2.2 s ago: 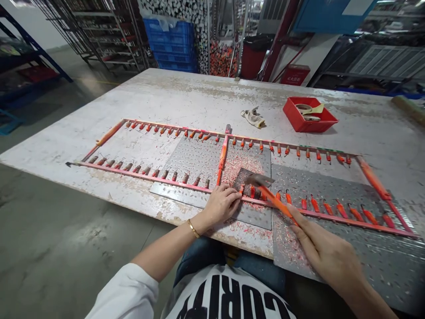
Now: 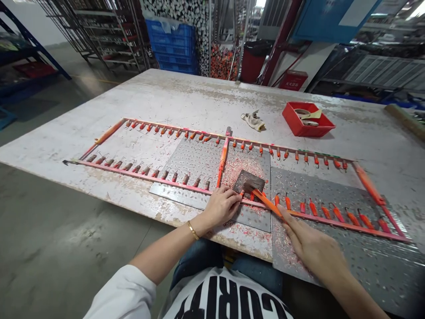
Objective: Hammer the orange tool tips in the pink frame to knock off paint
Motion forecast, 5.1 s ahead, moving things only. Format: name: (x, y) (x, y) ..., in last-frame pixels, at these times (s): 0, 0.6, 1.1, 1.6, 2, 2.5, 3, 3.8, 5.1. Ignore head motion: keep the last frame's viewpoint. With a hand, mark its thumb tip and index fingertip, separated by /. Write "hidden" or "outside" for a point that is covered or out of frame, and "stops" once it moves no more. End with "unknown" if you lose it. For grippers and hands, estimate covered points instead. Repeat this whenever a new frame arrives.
orange-handled claw hammer: (266, 201) (270, 196) (278, 196) (278, 201) (270, 203) (269, 201) (271, 197) (285, 190) (279, 198)
pink metal frame with orange tips: (222, 163) (223, 162) (223, 161) (224, 159) stops
left hand: (242, 201)/(243, 199) (241, 201)/(243, 199) (241, 199)/(242, 198) (240, 194)/(237, 199) (239, 194)/(238, 198) (237, 201)/(237, 200) (238, 190)/(238, 188) (239, 193)/(239, 192) (241, 192)/(239, 191)
right hand: (290, 223)/(278, 203) (292, 221)/(288, 201) (300, 228)/(300, 205) (297, 229)/(298, 206) (290, 230)/(286, 210) (288, 228)/(283, 207) (288, 220)/(282, 202) (293, 220)/(299, 198) (293, 224)/(293, 203)

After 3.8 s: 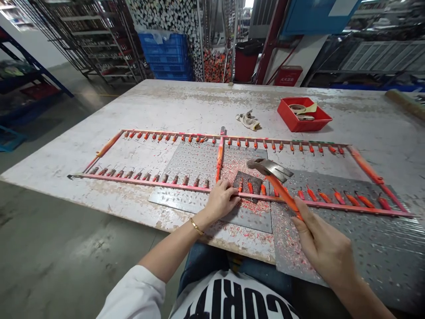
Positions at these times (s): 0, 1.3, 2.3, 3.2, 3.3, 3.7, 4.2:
orange-handled claw hammer: (282, 191) (277, 199) (279, 192) (274, 186) (281, 183) (279, 183) (285, 185)
right hand: (292, 222)/(296, 199) (294, 226)/(291, 204) (295, 221)/(295, 199) (295, 212)/(288, 191) (295, 211)/(293, 189) (298, 213)/(295, 190) (298, 216)/(300, 192)

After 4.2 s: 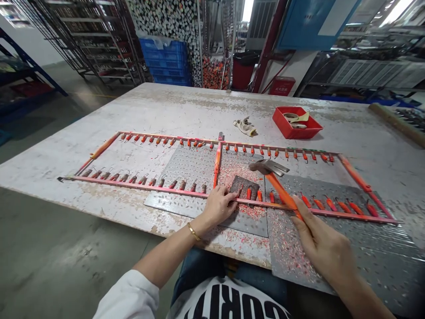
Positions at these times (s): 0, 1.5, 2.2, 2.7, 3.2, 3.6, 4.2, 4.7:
orange-handled claw hammer: (280, 190) (273, 189) (263, 193) (266, 192) (270, 192) (264, 195) (276, 188) (275, 187)
left hand: (236, 200)/(237, 196) (238, 191)/(235, 194) (237, 191)/(233, 194) (236, 192)/(233, 194) (235, 192)/(232, 195) stops
right hand: (293, 219)/(294, 197) (288, 215)/(284, 194) (284, 216)/(276, 196) (288, 217)/(282, 195) (289, 217)/(288, 195) (284, 218)/(277, 197) (291, 217)/(290, 193) (288, 216)/(289, 193)

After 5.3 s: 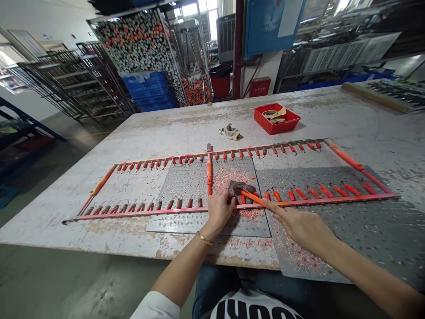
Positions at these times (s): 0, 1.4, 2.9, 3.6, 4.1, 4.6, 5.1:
orange-handled claw hammer: (254, 198) (256, 196) (259, 196) (265, 176) (288, 197) (311, 218) (312, 218)
right hand: (282, 214)/(266, 196) (282, 210)/(268, 194) (285, 211)/(271, 197) (289, 200)/(275, 183) (303, 223)/(300, 204) (319, 251)/(321, 229) (319, 249)/(318, 232)

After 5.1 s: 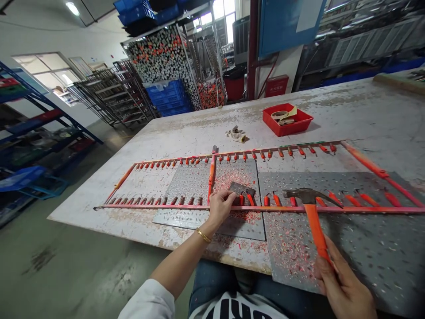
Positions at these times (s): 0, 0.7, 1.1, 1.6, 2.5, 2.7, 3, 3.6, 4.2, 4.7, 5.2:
orange-handled claw hammer: (315, 226) (317, 226) (312, 225) (307, 220) (316, 222) (294, 219) (278, 217) (256, 181) (251, 193) stops
left hand: (234, 193)/(234, 201) (234, 196)/(237, 197) (235, 192)/(235, 195) (219, 186)/(216, 185) (211, 206)/(211, 206) (212, 207)/(212, 206) (210, 203)/(210, 202) stops
right hand: (317, 258)/(323, 242) (319, 260)/(329, 240) (314, 256)/(320, 238) (310, 253)/(306, 233) (315, 256)/(321, 237) (301, 249)/(305, 232) (293, 246)/(290, 226) (276, 210)/(268, 187) (276, 219)/(260, 201) (277, 222)/(262, 203) (279, 223)/(263, 205)

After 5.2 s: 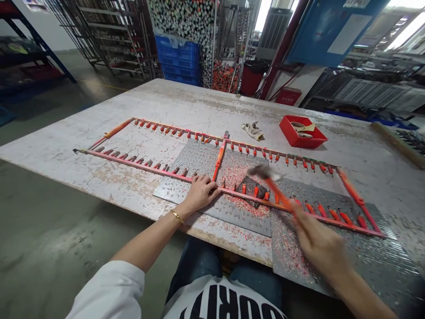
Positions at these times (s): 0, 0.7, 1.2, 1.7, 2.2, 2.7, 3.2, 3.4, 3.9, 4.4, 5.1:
orange-handled claw hammer: (278, 191) (267, 198) (269, 199) (271, 199) (277, 194) (275, 194) (275, 192) (291, 181) (291, 180) (290, 180) (267, 198)
right hand: (295, 223)/(294, 204) (290, 223)/(281, 203) (291, 224)/(282, 204) (297, 226)/(288, 206) (302, 221)/(297, 200) (300, 219)/(290, 199) (301, 218)/(291, 199) (303, 216)/(300, 194) (303, 214)/(300, 192) (304, 213)/(301, 191) (290, 219)/(279, 201)

